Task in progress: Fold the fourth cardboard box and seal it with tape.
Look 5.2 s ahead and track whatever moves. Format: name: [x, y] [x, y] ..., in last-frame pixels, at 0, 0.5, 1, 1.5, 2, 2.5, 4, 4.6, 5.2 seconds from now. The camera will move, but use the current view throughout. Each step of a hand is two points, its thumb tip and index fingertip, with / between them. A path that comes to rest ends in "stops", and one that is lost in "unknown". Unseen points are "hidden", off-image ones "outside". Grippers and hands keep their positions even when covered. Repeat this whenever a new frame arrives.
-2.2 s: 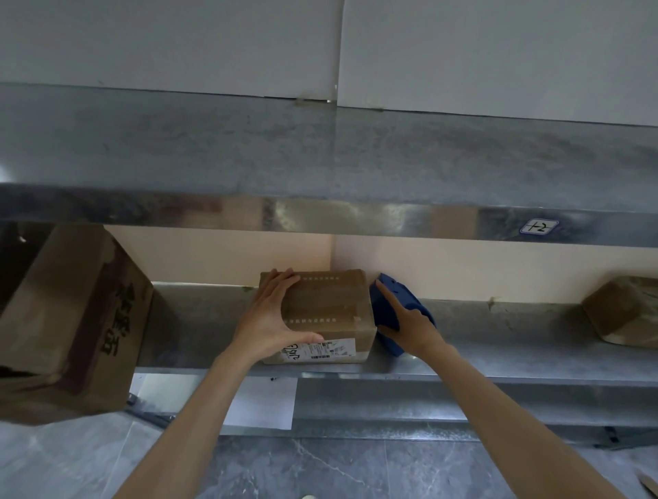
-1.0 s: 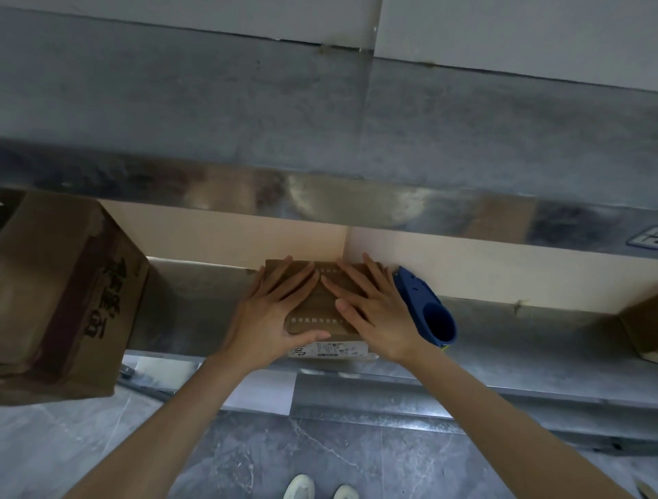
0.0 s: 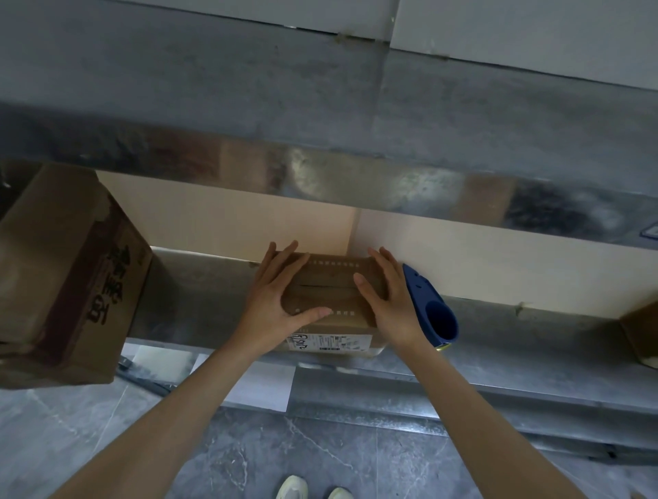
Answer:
small brown cardboard box: [331, 302] [331, 302] [320, 298] [317, 303] [318, 304] [318, 304] [306, 308] [314, 305] [314, 305]
blue tape dispenser: [430, 308] [430, 308] [430, 308] [430, 308] [418, 308] [416, 312] [376, 324] [354, 378] [356, 478]
left hand: [329, 308]/[308, 253] [329, 328]/[309, 255] [282, 298]/[264, 254] [276, 303]/[265, 264] [277, 314]/[254, 277] [283, 335]/[257, 298] [330, 364]/[308, 314] [270, 334]/[302, 299] [286, 395]/[314, 379]
right hand: [355, 274]/[367, 248] [358, 274]/[361, 255] [355, 309]/[367, 279] [391, 279]/[390, 261] [402, 320]/[414, 284] [401, 315]/[419, 270] [369, 328]/[354, 292] [348, 388]/[314, 342] [349, 492]/[309, 435]

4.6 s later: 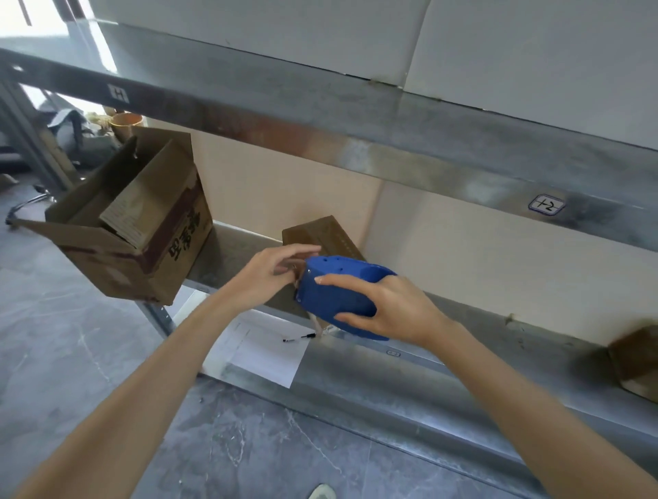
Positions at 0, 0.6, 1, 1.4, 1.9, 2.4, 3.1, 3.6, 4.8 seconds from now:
small brown cardboard box: [321, 257] [321, 257] [321, 257] [321, 257] [321, 257] [332, 275] stops
blue tape dispenser: [344, 295] [319, 363] [353, 353] [434, 343] [475, 330] [477, 321] [476, 319] [472, 307] [448, 295]
left hand: [293, 272]/[319, 251] [297, 312]/[318, 300] [299, 301]/[321, 294] [286, 302]/[290, 283] [309, 307]/[312, 293] [314, 306]/[323, 286] [314, 295]/[323, 289] [341, 318]/[325, 278] [316, 317]/[311, 276]
right hand: [340, 309]/[322, 271] [329, 366]/[308, 318] [352, 348]/[327, 311] [409, 339]/[384, 304] [441, 328]/[423, 291] [440, 321]/[423, 286] [440, 321]/[422, 286] [436, 312]/[418, 277] [414, 309]/[393, 280]

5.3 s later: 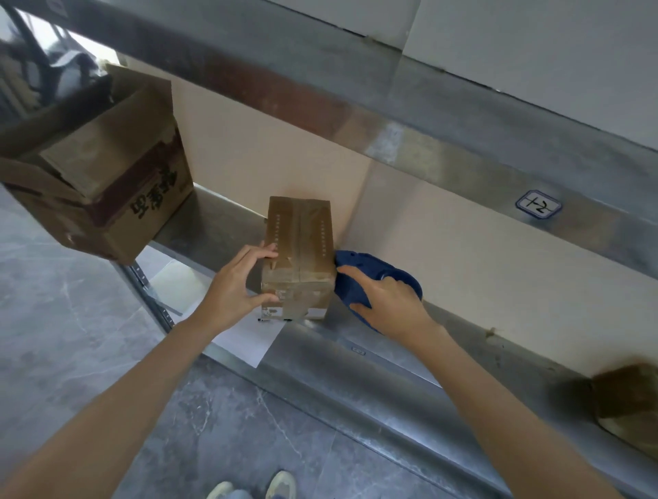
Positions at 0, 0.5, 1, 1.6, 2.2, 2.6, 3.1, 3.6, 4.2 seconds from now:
left hand: [281, 299]/[278, 256] [282, 298]/[276, 255] [282, 297]/[277, 255] [289, 287]/[278, 258] [267, 269]/[275, 259] [264, 271]/[277, 259] [259, 276]/[275, 261] [270, 273]/[277, 259] [293, 287]/[278, 257]
right hand: [352, 297]/[341, 261] [366, 297]/[367, 261] [372, 278]/[378, 241] [313, 283]/[315, 255] [315, 266]/[311, 259] [332, 266]/[318, 254] [341, 279]/[320, 252] [329, 264]/[320, 254] [301, 285]/[312, 261]

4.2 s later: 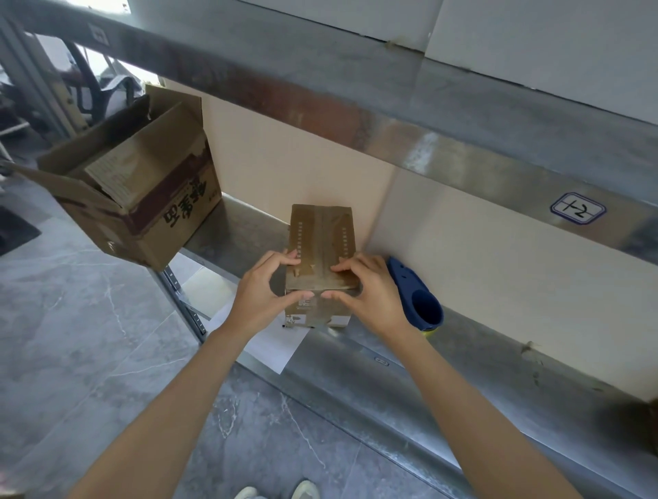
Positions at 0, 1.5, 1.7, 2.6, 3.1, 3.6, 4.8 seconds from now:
small brown cardboard box: [321, 264] [319, 264] [314, 262] [304, 265] [304, 267] [301, 256] [304, 254]
left hand: [314, 295]/[299, 264] [304, 298]/[298, 264] [292, 297]/[292, 261] [268, 260]/[264, 224] [275, 253]/[275, 216] [295, 240]/[288, 207] [284, 243]/[282, 228]
right hand: [322, 293]/[334, 269] [333, 295]/[334, 268] [325, 303]/[325, 268] [242, 285]/[280, 261] [293, 287]/[313, 254] [319, 248]/[335, 231] [351, 270]/[352, 255]

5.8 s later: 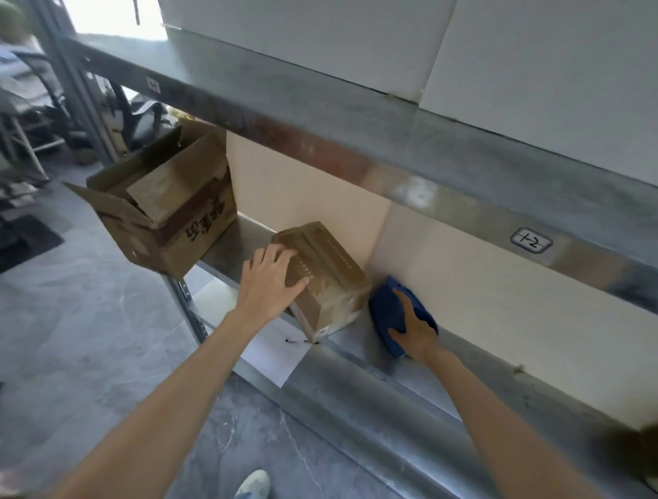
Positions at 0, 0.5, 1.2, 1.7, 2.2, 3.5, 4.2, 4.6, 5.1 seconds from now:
small brown cardboard box: [321, 279] [320, 281] [314, 275] [305, 275] [295, 265] stops
blue tape dispenser: [400, 317] [399, 316] [405, 301] [366, 286] [331, 301] [328, 321] [370, 324] [376, 332] [373, 328]
left hand: [307, 273]/[294, 251] [303, 276]/[291, 253] [334, 299]/[318, 274] [309, 305]/[309, 274] [290, 280]/[320, 264] [301, 291]/[326, 287] [285, 290]/[292, 280] [290, 301]/[299, 291] [294, 302]/[308, 288]
right hand: [395, 329]/[398, 290] [397, 323]/[394, 285] [401, 301]/[400, 273] [357, 291]/[360, 258] [328, 318]/[315, 286] [328, 346]/[315, 300] [369, 338]/[351, 300] [375, 348]/[357, 308] [373, 344]/[356, 306]

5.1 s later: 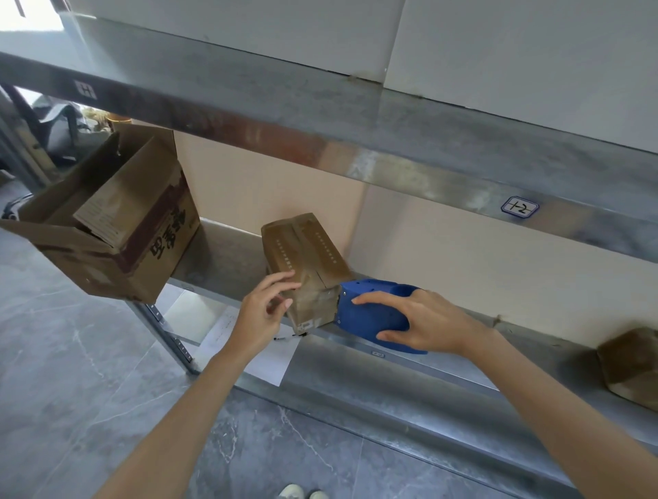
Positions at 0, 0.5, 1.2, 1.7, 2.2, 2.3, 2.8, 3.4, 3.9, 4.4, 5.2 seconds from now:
small brown cardboard box: [304, 272] [300, 268] [294, 260] [294, 263] [297, 264] [302, 264] [323, 265] [318, 262] [308, 261] [302, 257] [303, 257]
blue tape dispenser: [380, 314] [380, 311] [376, 302] [361, 306] [359, 298] [368, 295] [404, 295] [384, 285] [376, 287] [373, 293] [383, 288]
left hand: [289, 303]/[300, 286] [289, 294]/[296, 283] [317, 311]/[304, 281] [289, 312]/[288, 278] [294, 308]/[287, 278] [295, 307]/[287, 279] [295, 307]/[288, 278] [296, 308]/[289, 276] [296, 308]/[287, 277] [295, 308]/[287, 276] [295, 300]/[284, 274]
right hand: [378, 328]/[355, 295] [376, 328]/[356, 293] [377, 323]/[352, 284] [360, 326]/[332, 292] [358, 314]/[329, 279] [368, 308]/[338, 275] [403, 310]/[376, 278] [373, 304]/[350, 271] [362, 295]/[357, 260] [366, 304]/[365, 266] [319, 295]/[323, 258]

